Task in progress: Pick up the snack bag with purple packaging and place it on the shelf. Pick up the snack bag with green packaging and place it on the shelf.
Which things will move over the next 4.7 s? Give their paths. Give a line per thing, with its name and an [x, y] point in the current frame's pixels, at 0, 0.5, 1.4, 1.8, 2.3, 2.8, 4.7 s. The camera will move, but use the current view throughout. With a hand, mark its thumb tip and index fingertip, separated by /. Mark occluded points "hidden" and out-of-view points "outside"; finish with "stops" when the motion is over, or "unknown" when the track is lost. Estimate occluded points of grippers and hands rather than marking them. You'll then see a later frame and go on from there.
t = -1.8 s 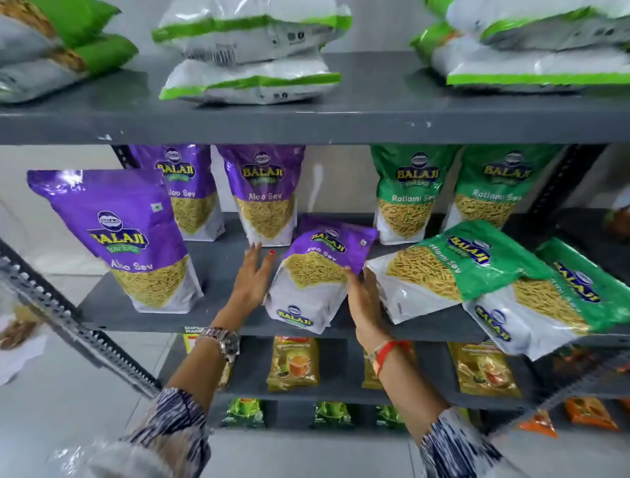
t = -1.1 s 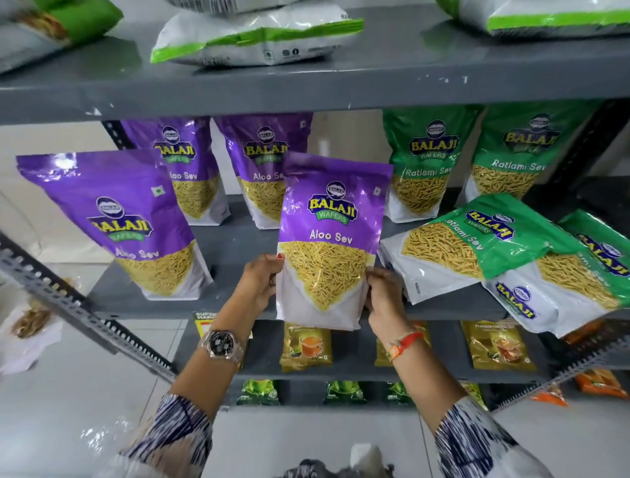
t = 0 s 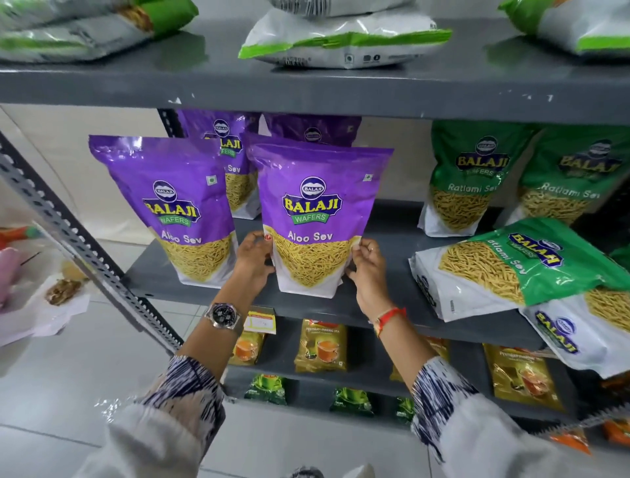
purple Aloo Sev snack bag: [312, 219] [301, 217] outside stops
green Ratlami Sev snack bag: [512, 266] [512, 266] [498, 263] [504, 265] [509, 260] [467, 241] [466, 230]
green Ratlami Sev snack bag: [596, 320] [596, 320] [596, 320] [596, 320] [596, 320] [596, 320] [575, 302]
left hand: [271, 242]/[272, 237] [263, 245]/[265, 239] [456, 237]/[451, 235] [466, 248]/[460, 250] [434, 260]/[443, 265] [396, 255]/[409, 252] [580, 273]/[570, 281]
right hand: [354, 245]/[350, 244] [346, 244]/[342, 242] [496, 301]/[496, 303] [524, 311]/[521, 306] [550, 305]/[548, 296] [511, 275]/[513, 270] outside/[626, 355]

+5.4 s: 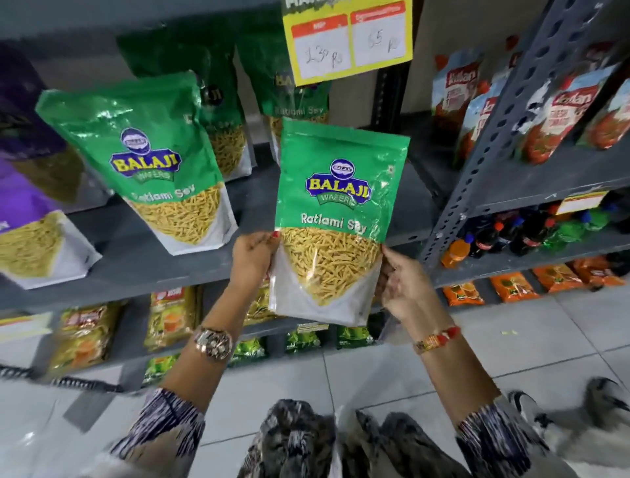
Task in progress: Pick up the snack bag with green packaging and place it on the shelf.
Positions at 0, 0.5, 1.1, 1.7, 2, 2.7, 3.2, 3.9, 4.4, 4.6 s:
green Ratlami Sev snack bag: [332, 225] [316, 212] [305, 163] [299, 165] [289, 167] [295, 167] [309, 166] [328, 162] stops
left hand: [274, 236]/[271, 253] [254, 242]/[264, 243] [257, 187]/[264, 184] [253, 176]/[272, 176] [243, 178]/[259, 177] [166, 239]/[189, 236] [168, 230]/[174, 226] [271, 178]/[278, 173] stops
right hand: [377, 246]/[369, 251] [368, 240]/[359, 235] [351, 171]/[342, 167] [346, 171]/[331, 169] [336, 175]/[320, 174] [326, 221]/[328, 214] [333, 175]/[333, 169] [362, 175]/[355, 171] stops

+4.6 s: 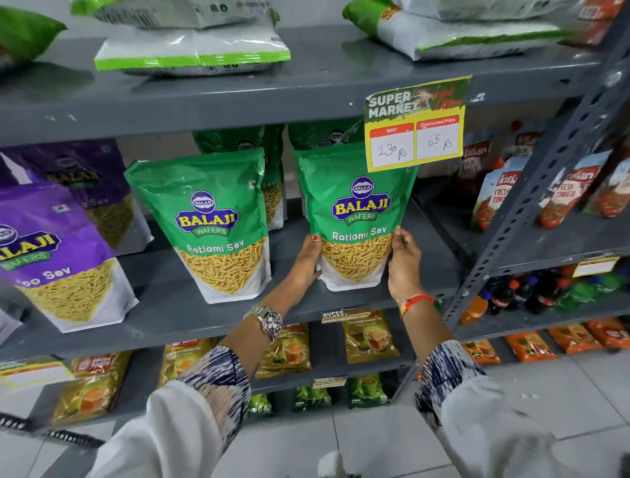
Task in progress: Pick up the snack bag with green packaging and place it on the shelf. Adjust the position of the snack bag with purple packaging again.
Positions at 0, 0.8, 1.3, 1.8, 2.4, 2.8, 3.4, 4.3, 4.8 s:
green Ratlami Sev snack bag: [212, 233] [212, 233] [230, 241] [239, 237] [244, 233] stops
left hand: [318, 236]/[322, 231] [167, 261]/[170, 254] [200, 262]/[209, 258] [207, 259]/[216, 254] [167, 304]/[169, 291] [16, 323]/[16, 309] outside outside outside
right hand: [395, 234]/[388, 229] [263, 248]/[279, 237] [270, 257]/[275, 251] [278, 252]/[283, 247] [243, 311]/[241, 305] [118, 288]/[143, 271] [68, 277]/[93, 267] [97, 298]/[123, 282] outside

